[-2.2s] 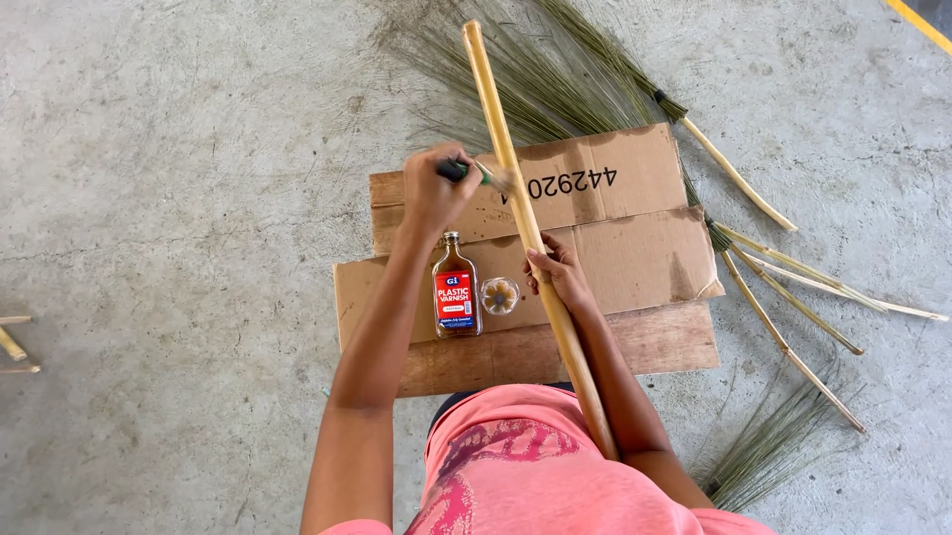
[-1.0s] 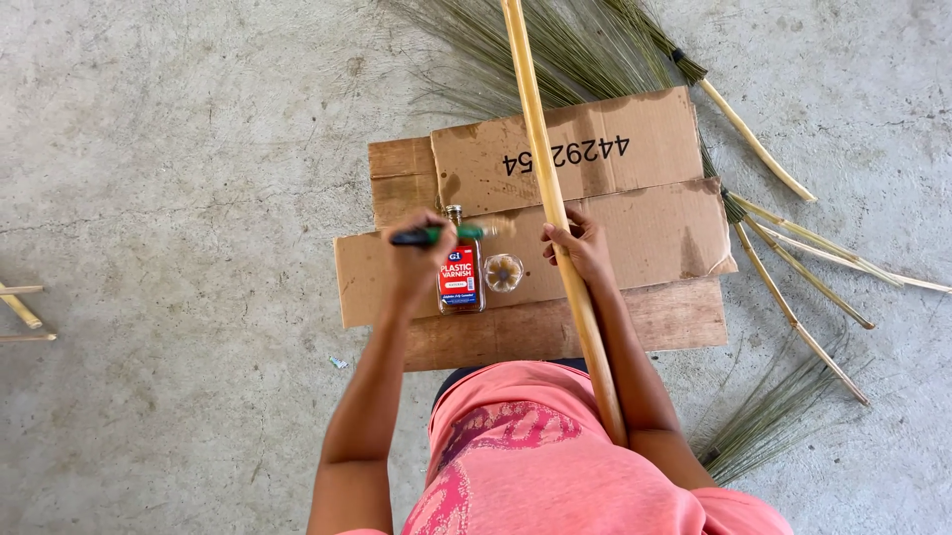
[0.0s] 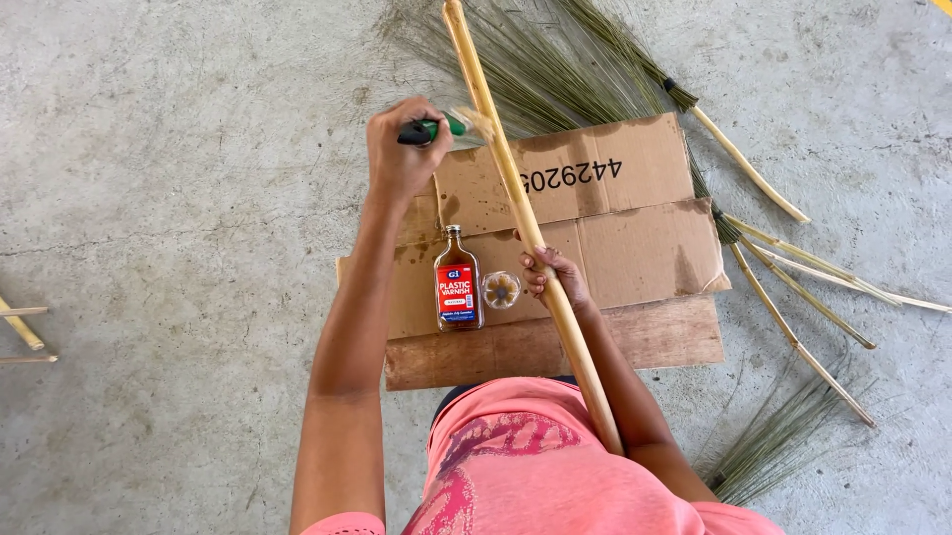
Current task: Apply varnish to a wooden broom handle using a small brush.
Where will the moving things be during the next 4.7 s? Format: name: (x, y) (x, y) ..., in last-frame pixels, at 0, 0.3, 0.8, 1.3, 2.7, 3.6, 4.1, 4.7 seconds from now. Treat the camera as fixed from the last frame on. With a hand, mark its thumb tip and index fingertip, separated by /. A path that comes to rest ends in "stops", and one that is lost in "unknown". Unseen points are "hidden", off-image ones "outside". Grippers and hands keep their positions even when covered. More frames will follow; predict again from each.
long wooden broom handle: (525, 220) (528, 224) (536, 220) (530, 220) (542, 212) (557, 210) (566, 216) (570, 224)
small paintbrush with green and black handle: (443, 129) (478, 159) (512, 151) (532, 165) (515, 188) (529, 227) (463, 263) (487, 291)
left hand: (447, 123)/(445, 129) (481, 156)/(472, 165) (516, 149)/(505, 161) (527, 160)/(523, 166) (512, 185)/(509, 186) (570, 230)/(547, 221) (469, 251)/(472, 258) (497, 288)/(488, 285)
right hand: (540, 247)/(518, 235) (537, 251)/(516, 236) (554, 241)/(537, 248) (531, 248)/(529, 248) (564, 233)/(528, 237) (587, 271)/(542, 252) (583, 211)/(550, 225) (577, 182)/(555, 196)

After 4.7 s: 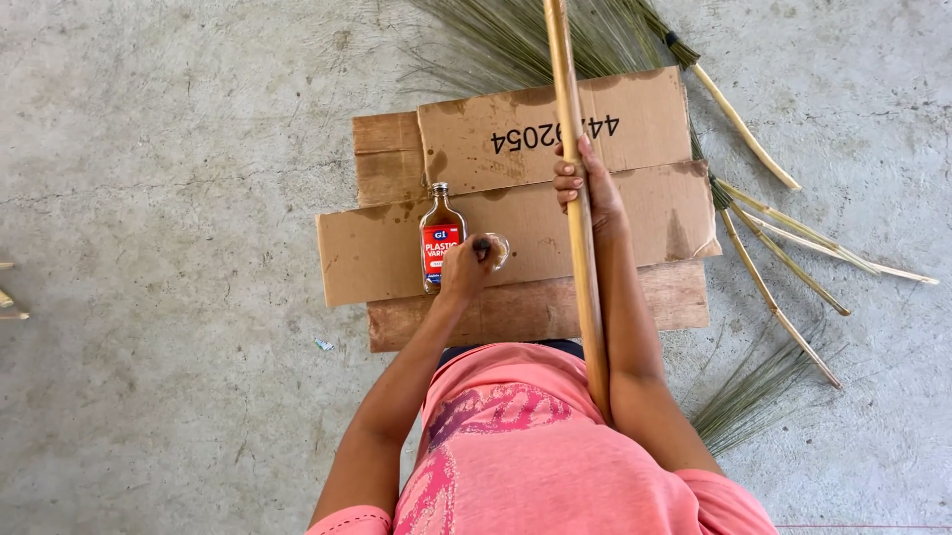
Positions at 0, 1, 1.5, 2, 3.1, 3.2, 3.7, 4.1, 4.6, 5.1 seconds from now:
long wooden broom handle: (577, 181) (561, 160) (547, 157) (541, 155) (539, 158) (546, 156) (538, 156) (529, 154) (521, 155) (517, 156)
small paintbrush with green and black handle: (485, 251) (510, 52) (538, 46) (547, 41) (505, 9) (505, 10) (506, 54) (505, 75) (551, 71) (556, 56)
left hand: (495, 248)/(486, 245) (519, 31)/(509, 47) (559, 45)/(538, 43) (561, 40)/(541, 27) outside outside/(504, 2) (531, 35)/(509, 48) (522, 58)/(503, 67) (558, 68)/(547, 62) (553, 73)/(549, 56)
right hand: (587, 135)/(562, 151) (571, 140)/(547, 156) (541, 149)/(530, 161) (538, 161)/(525, 160) (560, 170)/(525, 174) (567, 168)/(536, 174) (554, 174)/(531, 174) (529, 179)/(524, 167) (516, 186)/(522, 173) (514, 188)/(517, 174)

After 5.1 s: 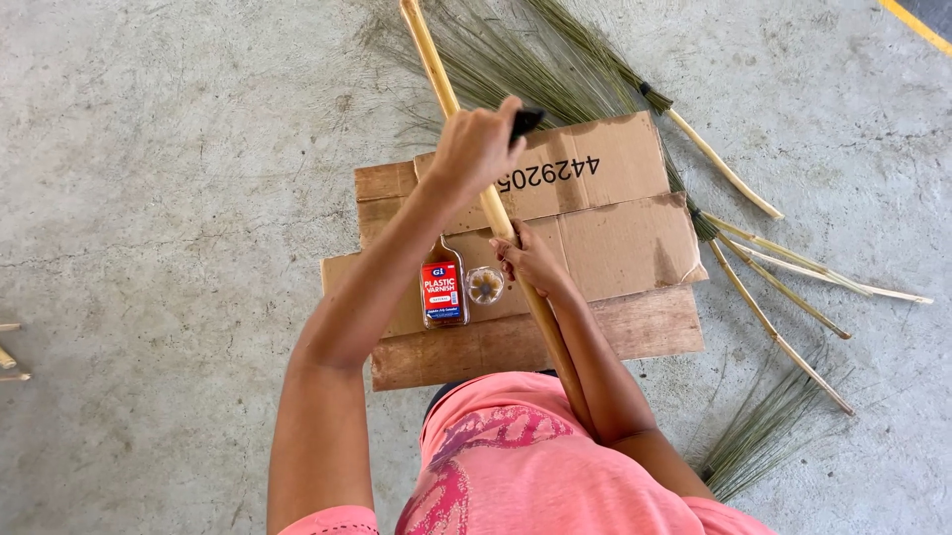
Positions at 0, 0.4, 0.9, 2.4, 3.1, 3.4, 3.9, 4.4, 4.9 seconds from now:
long wooden broom handle: (495, 213) (497, 217) (490, 219) (496, 210) (546, 210) (550, 225) (529, 231) (532, 233) (519, 222)
small paintbrush with green and black handle: (519, 126) (483, 120) (446, 110) (396, 55) (420, 161) (479, 284) (477, 298) (432, 251) (470, 158)
left hand: (518, 140)/(513, 126) (499, 119)/(490, 117) (462, 98)/(446, 107) (401, 42)/(392, 47) (429, 145)/(423, 161) (488, 285)/(479, 282) (484, 305)/(478, 295) (441, 253)/(439, 255) (474, 143)/(468, 156)
right hand: (494, 240)/(497, 228) (487, 255)/(504, 229) (489, 252)/(500, 221) (500, 257)/(515, 223) (559, 228)/(546, 230) (559, 238)/(552, 218) (516, 258)/(539, 221) (526, 249)/(539, 226) (527, 228)/(516, 222)

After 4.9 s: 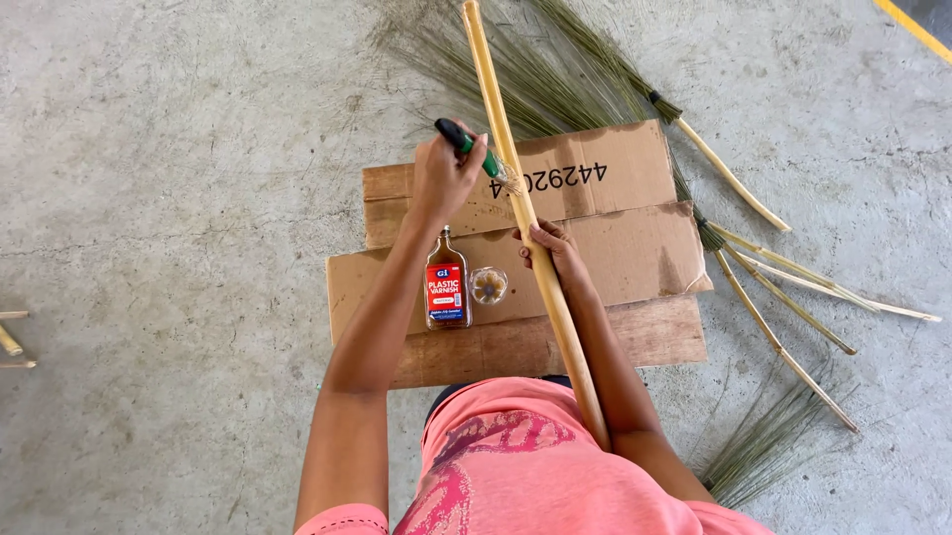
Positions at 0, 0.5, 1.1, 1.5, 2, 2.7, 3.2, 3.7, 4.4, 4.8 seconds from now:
long wooden broom handle: (525, 218) (522, 210) (530, 205) (521, 209) (535, 206) (512, 205) (516, 196) (520, 195) (518, 196) (508, 197)
small paintbrush with green and black handle: (478, 153) (480, 134) (509, 143) (520, 154) (517, 157) (463, 152) (465, 106) (486, 114) (450, 122) (451, 105)
left hand: (482, 138)/(476, 151) (495, 123)/(482, 132) (532, 138)/(516, 140) (538, 149)/(520, 157) (535, 149)/(518, 153) (473, 140)/(464, 153) (480, 86)/(469, 98) (501, 97)/(486, 107) (450, 107)/(447, 105) (459, 99)/(453, 109)
right hand: (533, 225)/(522, 218) (530, 235)/(513, 232) (544, 229)/(525, 231) (521, 235)/(514, 235) (532, 224)/(523, 227) (527, 243)/(515, 230) (513, 195)/(507, 201) (531, 196)/(507, 207) (528, 216)/(511, 214) (516, 221)/(503, 221)

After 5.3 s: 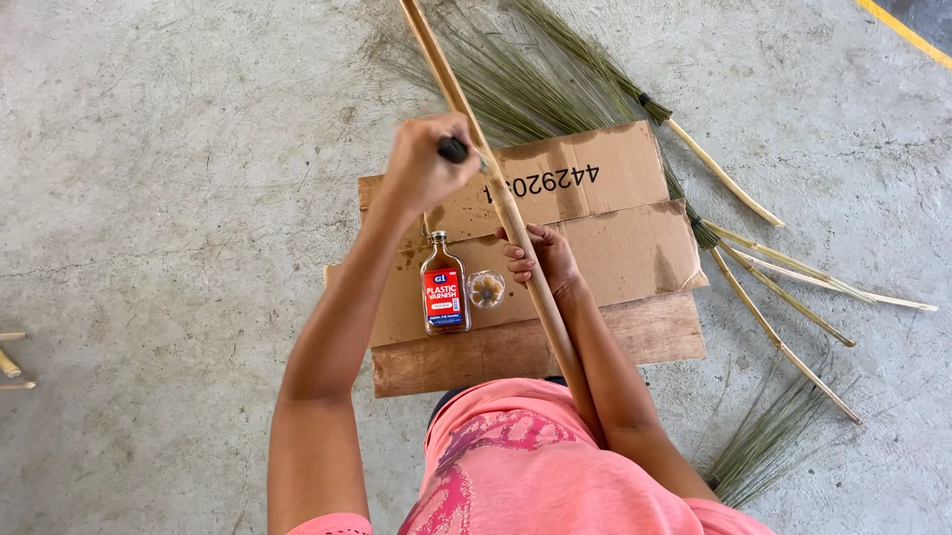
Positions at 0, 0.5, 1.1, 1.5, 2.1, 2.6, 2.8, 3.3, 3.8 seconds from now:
long wooden broom handle: (507, 211) (515, 215) (513, 215) (527, 217) (538, 212) stops
small paintbrush with green and black handle: (464, 155) (478, 147) (480, 164) (489, 153) (454, 144) (486, 157) (505, 172) (501, 176) (535, 175)
left hand: (467, 147)/(463, 158) (480, 131)/(479, 132) (486, 156)/(479, 161) (490, 145)/(488, 145) (455, 134)/(450, 135) (497, 149)/(493, 153) (510, 166)/(505, 169) (506, 173)/(501, 176) (533, 176)/(527, 176)
right hand: (529, 225)/(502, 233) (537, 240)/(512, 239) (539, 242)/(514, 249) (551, 251)/(524, 249) (549, 238)/(529, 234) (548, 243)/(530, 242) (552, 240)/(535, 242) (551, 244)/(534, 243) (538, 251)/(531, 245)

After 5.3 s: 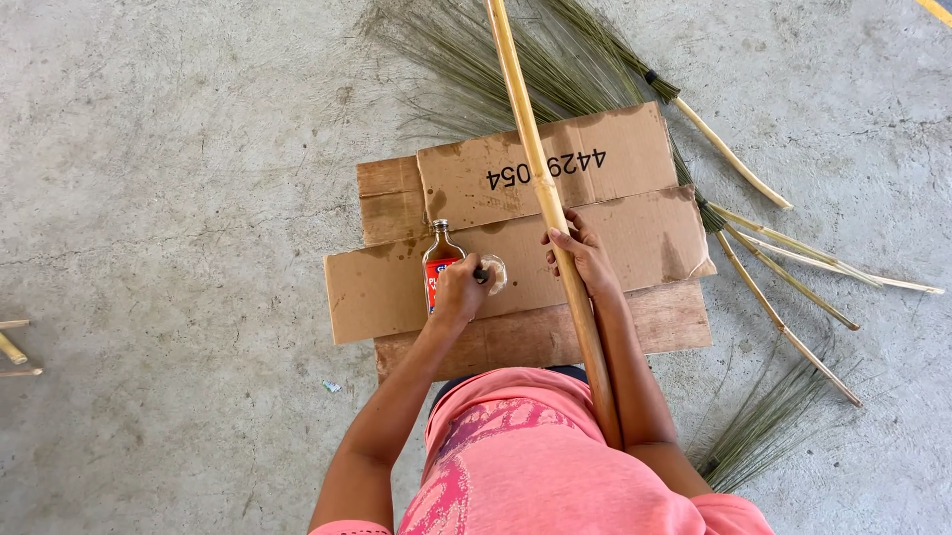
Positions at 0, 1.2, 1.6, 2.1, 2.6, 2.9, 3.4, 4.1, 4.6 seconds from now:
long wooden broom handle: (552, 208) (533, 207) (532, 206) (529, 205) (521, 201) (534, 202) stops
small paintbrush with green and black handle: (485, 275) (492, 163) (546, 142) (554, 143) (514, 144) (474, 153) (491, 158) (503, 171) (493, 167)
left hand: (493, 267)/(478, 270) (494, 151)/(487, 159) (547, 139)/(539, 145) (552, 138)/(546, 142) (517, 138)/(510, 148) (485, 145)/(477, 151) (498, 161)/(484, 156) (518, 176)/(502, 174) (514, 169)/(500, 166)
right hand: (553, 229)/(556, 209) (530, 240)/(541, 218) (527, 241)/(542, 217) (523, 249)/(541, 221) (527, 243)/(541, 216) (538, 230)/(542, 208) (549, 233)/(537, 238) (538, 247)/(551, 225) (518, 252)/(551, 219)

